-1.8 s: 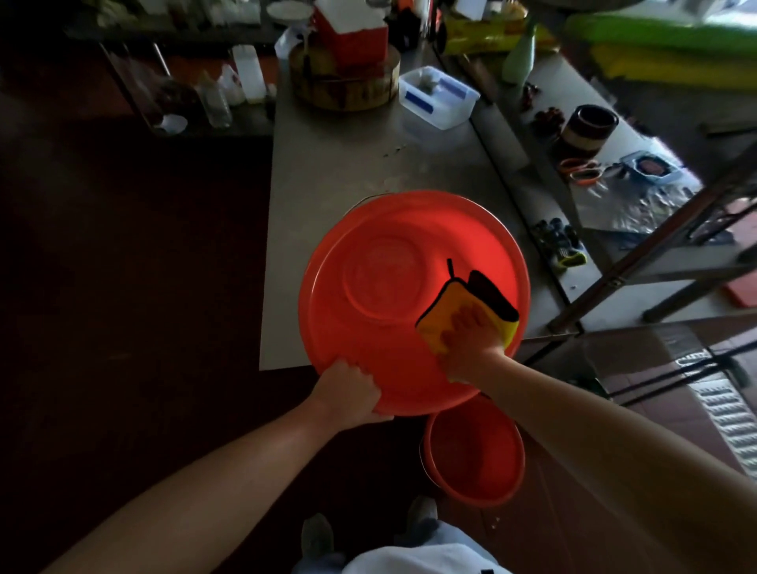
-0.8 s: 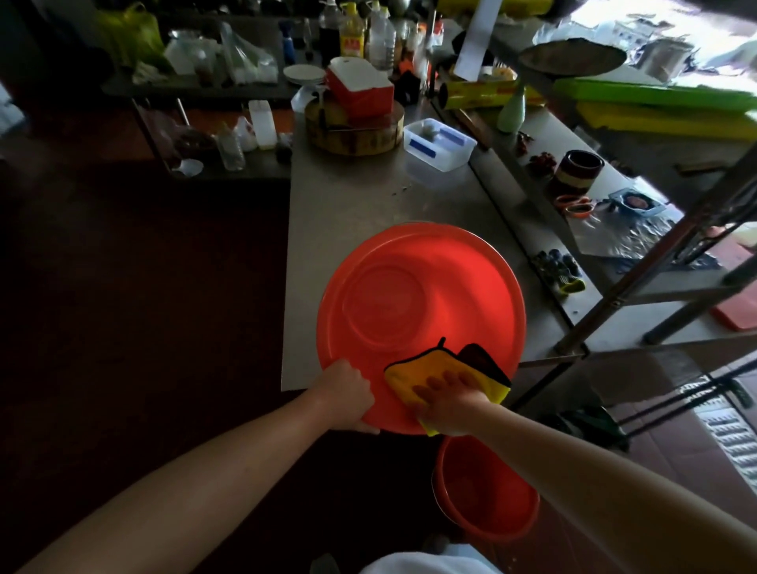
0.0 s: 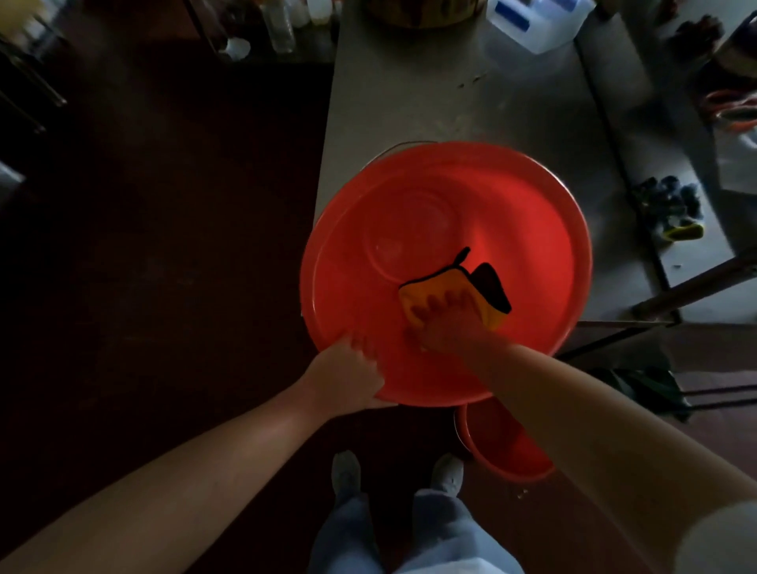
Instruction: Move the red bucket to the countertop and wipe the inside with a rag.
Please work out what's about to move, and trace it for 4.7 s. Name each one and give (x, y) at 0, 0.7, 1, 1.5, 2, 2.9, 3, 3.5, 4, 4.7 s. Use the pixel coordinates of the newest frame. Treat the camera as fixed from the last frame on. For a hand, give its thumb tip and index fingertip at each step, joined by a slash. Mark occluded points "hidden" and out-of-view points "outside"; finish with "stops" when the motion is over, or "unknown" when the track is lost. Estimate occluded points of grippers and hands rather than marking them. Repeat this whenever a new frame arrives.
red plastic bucket: (444, 272) (448, 277) (434, 260) (445, 246) (443, 246) (471, 261) (470, 259) (474, 270) (485, 271) (482, 274)
yellow rag with black trim: (453, 299) (458, 312) (448, 299) (477, 322) (478, 321) (486, 282) (498, 262) (507, 288) (483, 331) (492, 341)
left hand: (391, 403)/(355, 364) (389, 403)/(355, 367) (382, 396)/(346, 363) (361, 359)/(341, 316) (405, 379)/(393, 321) (424, 391)/(390, 355) (428, 391)/(391, 351) (417, 401)/(389, 356) (427, 384)/(402, 351) (422, 390)/(395, 353)
right hand: (406, 328)/(418, 310) (406, 335)/(418, 318) (402, 334)/(411, 312) (444, 393)/(432, 329) (450, 381)/(436, 332) (452, 309)/(465, 295) (464, 303)/(481, 287) (475, 330)/(480, 303) (446, 351)/(455, 323) (450, 363)/(465, 335)

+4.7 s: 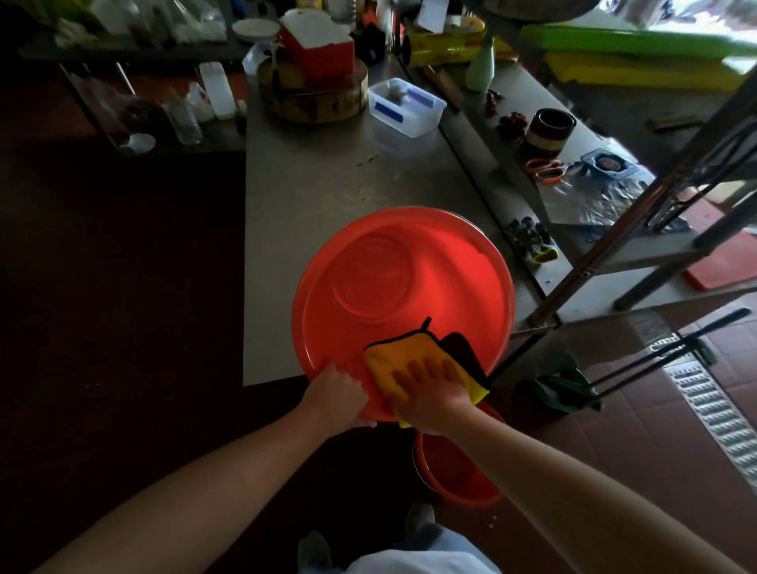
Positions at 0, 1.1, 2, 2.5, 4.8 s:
red plastic bucket: (402, 311) (408, 308) (404, 297) (384, 279) (428, 303)
yellow rag with black trim: (422, 366) (424, 303) (423, 362) (427, 345) (428, 335)
left hand: (372, 424)/(342, 396) (348, 431)/(326, 376) (368, 412)/(339, 386) (305, 357)/(296, 339) (402, 417)/(365, 396)
right hand: (391, 393)/(399, 366) (389, 315)/(396, 325) (388, 405)/(393, 362) (444, 388)/(411, 356) (394, 364)/(393, 372)

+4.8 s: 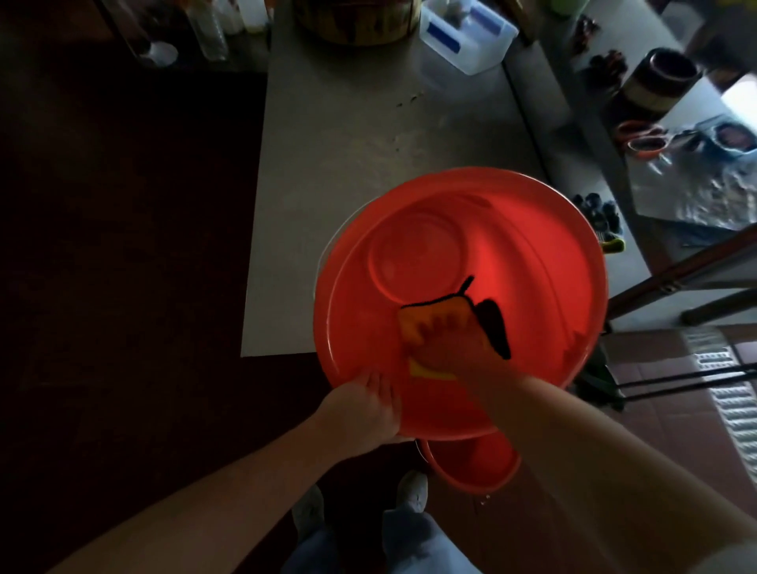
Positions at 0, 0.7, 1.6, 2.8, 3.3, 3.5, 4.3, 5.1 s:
red plastic bucket: (459, 301) (453, 308) (464, 304) (457, 313) (431, 302) (427, 295) (438, 292) (457, 302)
yellow rag with black trim: (452, 331) (449, 374) (455, 345) (464, 392) (466, 372) (459, 369) (460, 363) (464, 312)
left hand: (408, 434)/(369, 398) (406, 440)/(368, 412) (421, 442)/(383, 409) (381, 442)/(352, 413) (320, 394)/(308, 344) (315, 387)/(317, 343) (410, 432)/(369, 407) (422, 442)/(380, 397)
right hand: (407, 359)/(405, 366) (411, 388)/(418, 358) (422, 363)/(433, 361) (411, 411)/(422, 375) (460, 442)/(431, 380) (450, 434)/(426, 376) (416, 382)/(429, 358) (427, 348)/(437, 321)

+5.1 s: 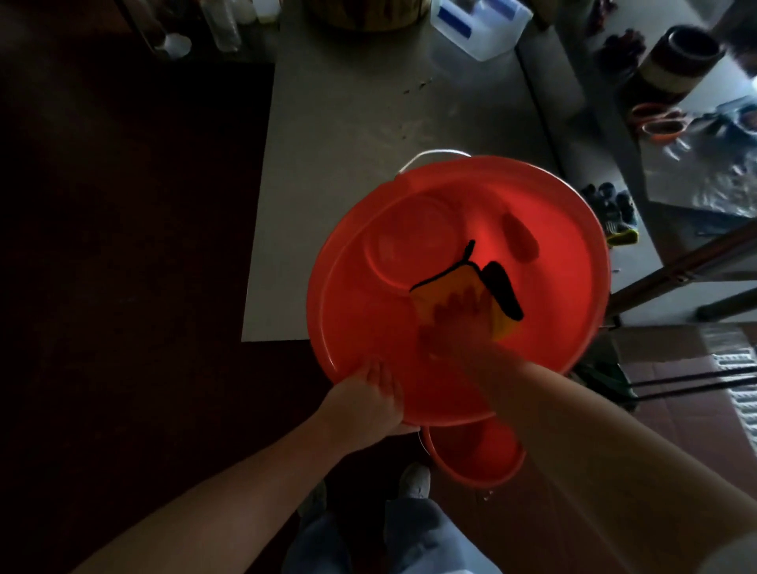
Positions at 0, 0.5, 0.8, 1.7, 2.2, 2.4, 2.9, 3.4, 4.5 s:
red plastic bucket: (455, 289) (442, 298) (452, 302) (441, 292) (443, 296) (447, 298) (460, 312) (468, 314) (441, 279)
yellow rag with black trim: (465, 302) (477, 292) (448, 349) (474, 353) (438, 368) (485, 346) (447, 348) (479, 322) (459, 357)
left hand: (415, 429)/(376, 384) (410, 434)/(370, 391) (416, 435)/(376, 405) (400, 434)/(364, 403) (389, 430)/(356, 396) (390, 430)/(354, 395) (383, 440)/(353, 402) (374, 434)/(348, 382) (382, 413)/(371, 355)
right hand: (426, 337)/(438, 310) (452, 353)/(462, 337) (414, 375)/(423, 343) (440, 382)/(455, 350) (400, 390)/(417, 366) (443, 380)/(464, 353) (411, 370)/(410, 335) (436, 352)/(449, 326) (449, 429)/(422, 360)

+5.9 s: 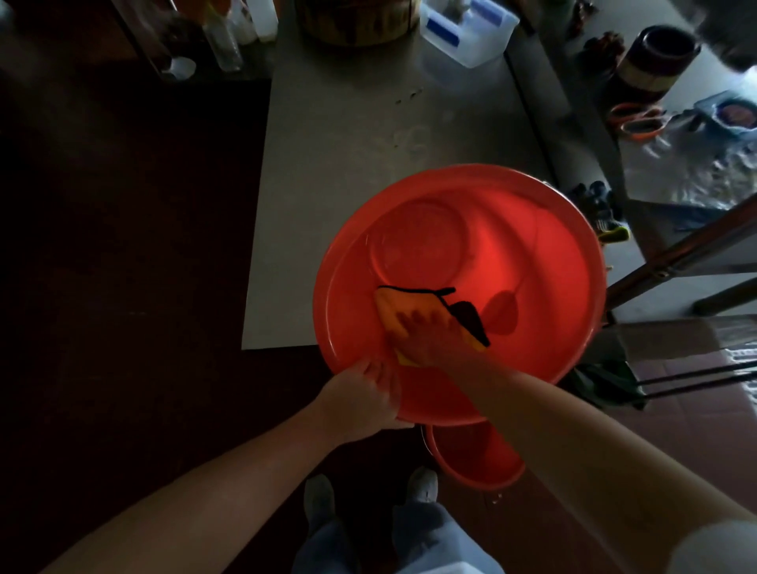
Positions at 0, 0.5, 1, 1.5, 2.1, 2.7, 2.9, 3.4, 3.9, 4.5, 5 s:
red plastic bucket: hidden (451, 293) (457, 294) (453, 286) (458, 285) (449, 282) (449, 288) (451, 289) (453, 293) (414, 280) (432, 280)
yellow rag with black trim: hidden (444, 337) (469, 365) (465, 354) (447, 319) (466, 365) (462, 357) (448, 317) (445, 361) (441, 355) (439, 353)

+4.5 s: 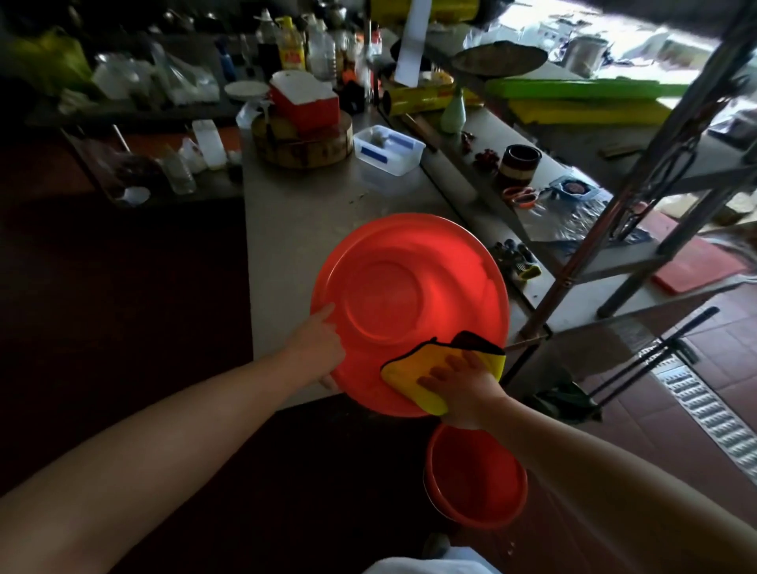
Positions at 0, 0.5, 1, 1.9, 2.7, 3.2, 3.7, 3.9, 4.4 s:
red plastic bucket: (409, 312) (420, 313) (418, 319) (419, 315) (422, 310) (409, 287) (378, 270) (374, 274) (370, 277)
yellow rag with black trim: (440, 369) (437, 371) (423, 346) (439, 347) (428, 349) (416, 319) (370, 311) stops
left hand: (326, 380)/(322, 356) (397, 419)/(374, 398) (413, 426)/(377, 402) (414, 423)/(378, 403) (425, 422)/(387, 409) (435, 380)/(394, 377) (415, 336)/(367, 332) (390, 315)/(363, 307) (342, 286)/(337, 261)
right hand: (439, 418)/(419, 380) (418, 391)/(416, 370) (406, 354)/(409, 352) (425, 376)/(425, 361) (410, 371)/(411, 357) (403, 315)/(402, 316) (377, 300)/(374, 286) (372, 286)/(372, 272) (369, 284)/(372, 265)

